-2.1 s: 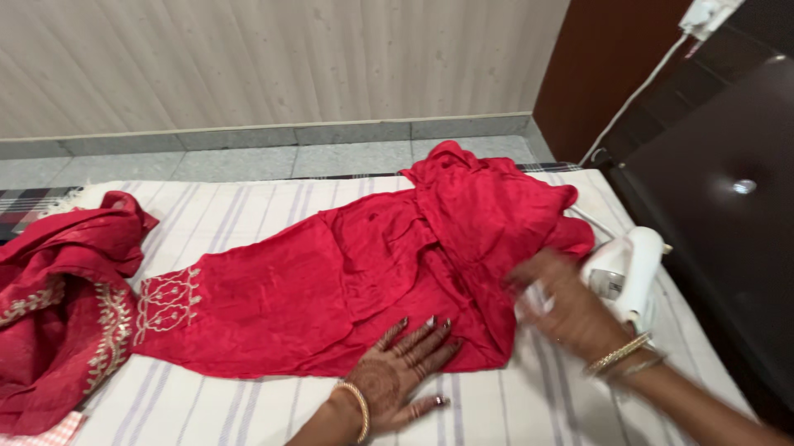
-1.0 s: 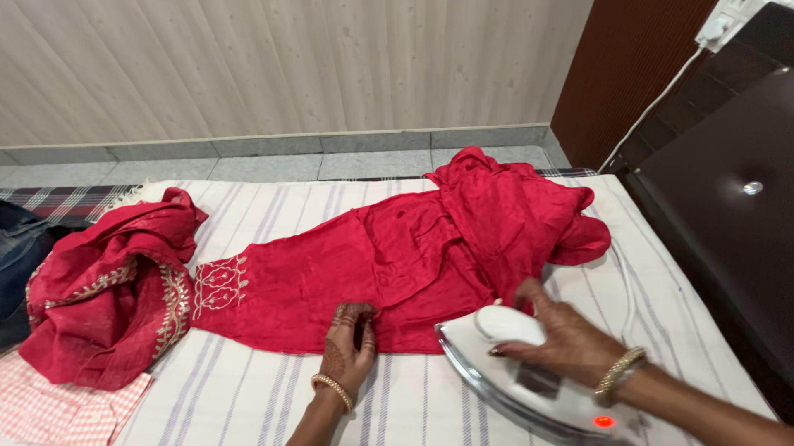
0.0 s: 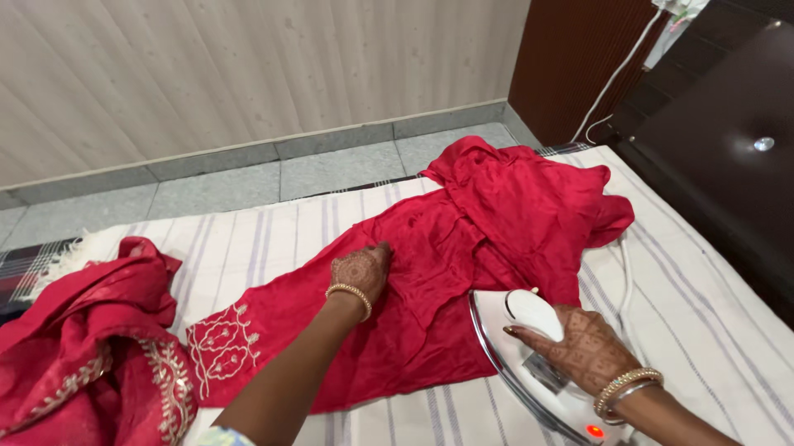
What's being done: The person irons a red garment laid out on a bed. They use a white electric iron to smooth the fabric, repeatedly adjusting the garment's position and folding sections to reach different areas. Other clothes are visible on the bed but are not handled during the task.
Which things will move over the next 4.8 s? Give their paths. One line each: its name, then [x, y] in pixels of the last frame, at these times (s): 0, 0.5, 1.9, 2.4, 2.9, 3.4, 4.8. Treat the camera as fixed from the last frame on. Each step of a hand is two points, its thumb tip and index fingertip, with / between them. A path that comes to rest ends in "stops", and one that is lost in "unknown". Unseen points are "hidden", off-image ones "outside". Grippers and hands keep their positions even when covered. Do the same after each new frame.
white electric iron: [542, 365] [521, 363] [505, 352] [490, 335] [493, 348] [497, 384] [379, 399]
left hand: [382, 258]/[379, 258] [406, 248]/[381, 250] [388, 248]/[390, 239] [375, 250]/[377, 242] [369, 313]/[354, 304] [339, 374]/[328, 355] [209, 437]/[221, 393]
right hand: [508, 335]/[538, 337] [494, 344]/[516, 328] [471, 323]/[509, 317] [461, 312]/[494, 294] [459, 326]/[483, 312] [490, 393]/[479, 346] [351, 408]/[366, 358]

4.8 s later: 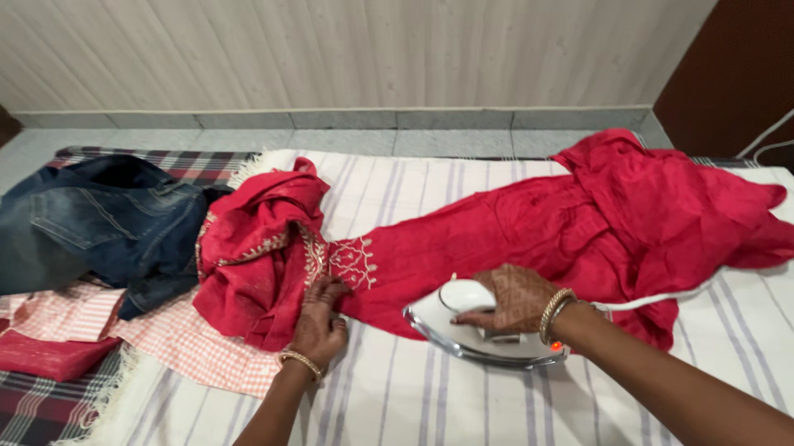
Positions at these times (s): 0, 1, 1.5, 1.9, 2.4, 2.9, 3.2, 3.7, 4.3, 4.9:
white electric iron: [484, 325] [424, 305] [380, 266] [404, 291] [428, 298] [457, 316] [405, 300] [382, 294] [380, 262] [401, 270]
left hand: [333, 319]/[347, 290] [327, 256]/[306, 236] [300, 277]/[297, 272] [299, 260]/[298, 254] [319, 260]/[299, 257] [332, 279]/[313, 272] [300, 269]/[300, 273] [370, 253]/[378, 265] [394, 229]/[359, 234] [414, 250]/[376, 244]
right hand: [457, 325]/[471, 295] [396, 290]/[415, 274] [343, 237]/[378, 231] [367, 273]/[396, 260] [395, 291]/[419, 271] [427, 306]/[440, 282] [366, 271]/[393, 273] [454, 214]/[447, 204] [489, 207]/[476, 188] [502, 203]/[495, 175]

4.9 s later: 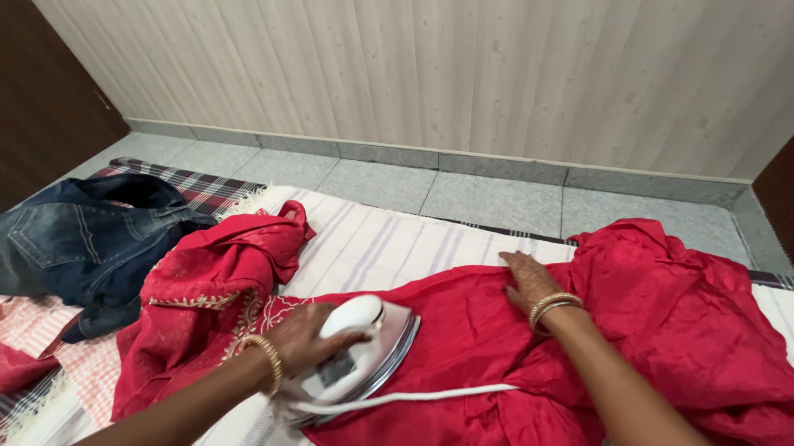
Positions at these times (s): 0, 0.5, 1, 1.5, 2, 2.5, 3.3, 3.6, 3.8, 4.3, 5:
red trousers with embroidered cuff: [571, 347] [571, 347] [571, 347] [571, 347] [571, 347] [503, 328] [508, 335] [491, 332] [493, 328] [500, 345] [513, 346]
white electric iron: [351, 356] [388, 320] [330, 401] [291, 382] [306, 314] outside [386, 434] outside [359, 442] outside outside
left hand: [365, 339]/[337, 315] [412, 280]/[370, 281] [331, 345]/[298, 348] [293, 331]/[267, 334] [305, 268]/[275, 277] [321, 433]/[294, 414] [406, 441]/[404, 371] [392, 441]/[394, 373] [374, 434]/[367, 362] [376, 440]/[378, 372] outside/[456, 376]
right hand: [507, 288]/[504, 254] [469, 367]/[465, 338] [425, 353]/[407, 320] [407, 347]/[398, 315] [418, 364]/[409, 322] [513, 411]/[474, 390] [610, 414]/[595, 391] [579, 336]/[577, 322] [567, 364]/[571, 340] [630, 406]/[608, 393] [696, 409]/[676, 350]

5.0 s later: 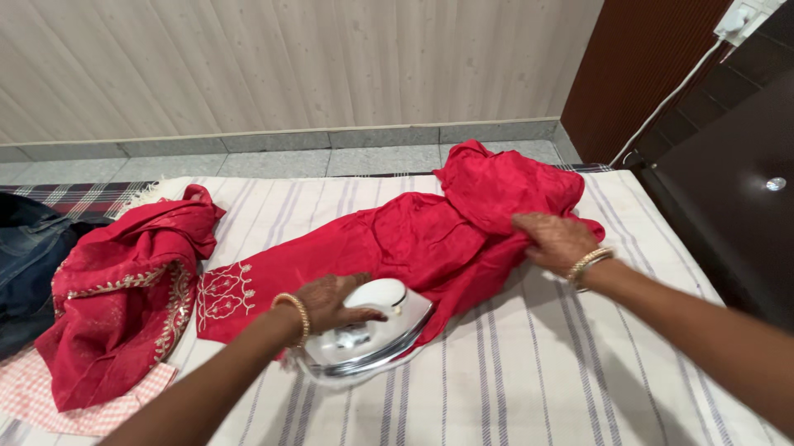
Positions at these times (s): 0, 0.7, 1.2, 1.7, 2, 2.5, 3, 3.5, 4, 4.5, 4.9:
red trousers with embroidered cuff: [416, 254] [415, 255] [407, 260] [424, 253] [430, 252] [432, 251] [421, 223] [437, 247] [463, 259] [418, 246] [418, 250]
white electric iron: [366, 328] [322, 352] [302, 338] [335, 296] [351, 296] [369, 298] [415, 281] [372, 299] [431, 246] [349, 314] [284, 305]
left hand: [383, 317]/[374, 278] [329, 343]/[322, 302] [310, 324]/[282, 289] [342, 279]/[323, 251] [370, 270]/[341, 244] [377, 293]/[376, 253] [440, 255]/[416, 234] [396, 273]/[368, 252] [453, 212]/[421, 213] [372, 299]/[350, 297] [296, 292]/[272, 273]
right hand: [529, 249]/[512, 216] [467, 247]/[463, 232] [414, 218]/[417, 219] [480, 323]/[449, 305] [500, 302]/[485, 300] [516, 321]/[514, 318] [524, 299]/[523, 298] [490, 244]/[498, 196] [521, 241]/[495, 205] [480, 258]/[470, 239] [414, 212]/[405, 191]

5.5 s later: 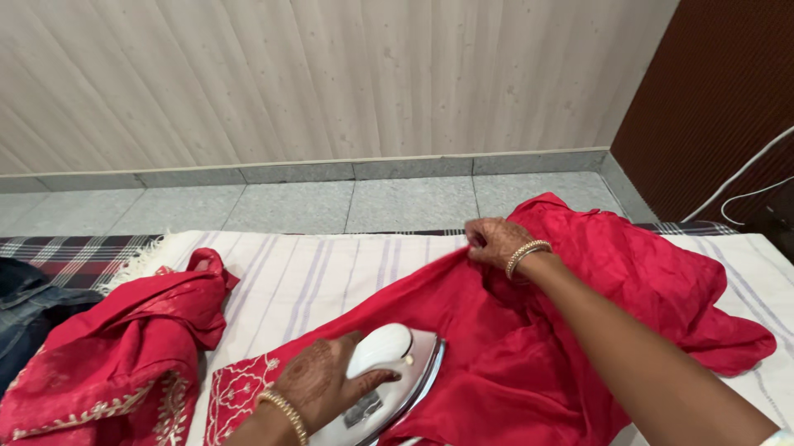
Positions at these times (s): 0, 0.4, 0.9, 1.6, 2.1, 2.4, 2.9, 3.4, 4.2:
red trousers with embroidered cuff: [496, 334] [516, 342] [511, 334] [527, 342] [485, 316] [469, 331] [450, 347] [446, 353] [471, 315]
white electric iron: [378, 384] [417, 333] [405, 369] [482, 306] [366, 379] outside outside outside outside
left hand: [394, 375]/[364, 342] [445, 302]/[398, 297] [429, 352]/[404, 327] [513, 282]/[473, 278] [396, 335]/[346, 327] [357, 414]/[309, 409] outside outside [484, 296]/[461, 293]
right hand: [472, 254]/[480, 245] [494, 291]/[506, 262] [519, 266]/[521, 257] [545, 307]/[564, 291] [546, 300]/[556, 330] [489, 237]/[466, 262] [568, 326]/[565, 329] [705, 291]/[701, 295] [636, 210]/[636, 203]

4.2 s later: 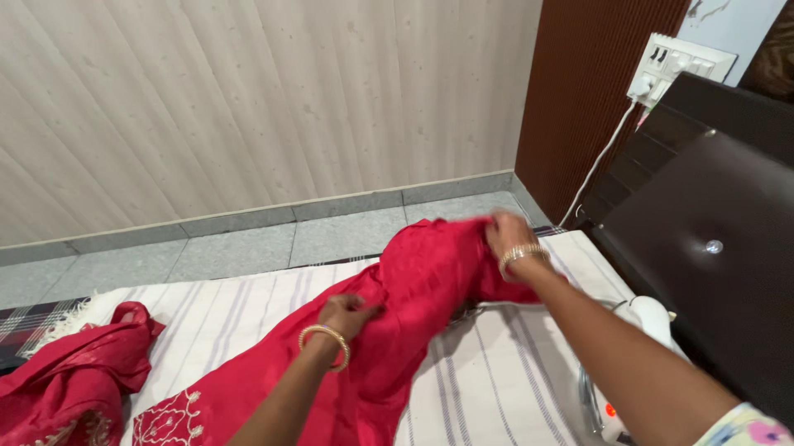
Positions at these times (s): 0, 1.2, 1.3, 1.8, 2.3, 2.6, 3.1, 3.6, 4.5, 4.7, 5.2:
red trousers with embroidered cuff: [372, 328] [311, 302] [314, 308] [306, 335] [321, 339] [283, 339] [275, 250] [369, 335] [369, 365] [366, 355] [372, 356]
left hand: [378, 309]/[363, 311] [210, 220]/[215, 213] [244, 225]/[254, 218] [354, 357]/[304, 290] [323, 399]/[317, 379] [103, 326]/[126, 294] [52, 276]/[70, 255] [174, 402]/[205, 374] outside outside [483, 353]/[461, 352]
right hand: [487, 224]/[490, 219] [405, 315]/[409, 299] [408, 278]/[405, 239] [395, 217]/[384, 204] [448, 236]/[442, 203] [454, 383]/[434, 347] [434, 121]/[414, 79] [497, 412]/[486, 399] outside outside/[471, 420] [640, 314]/[686, 296]

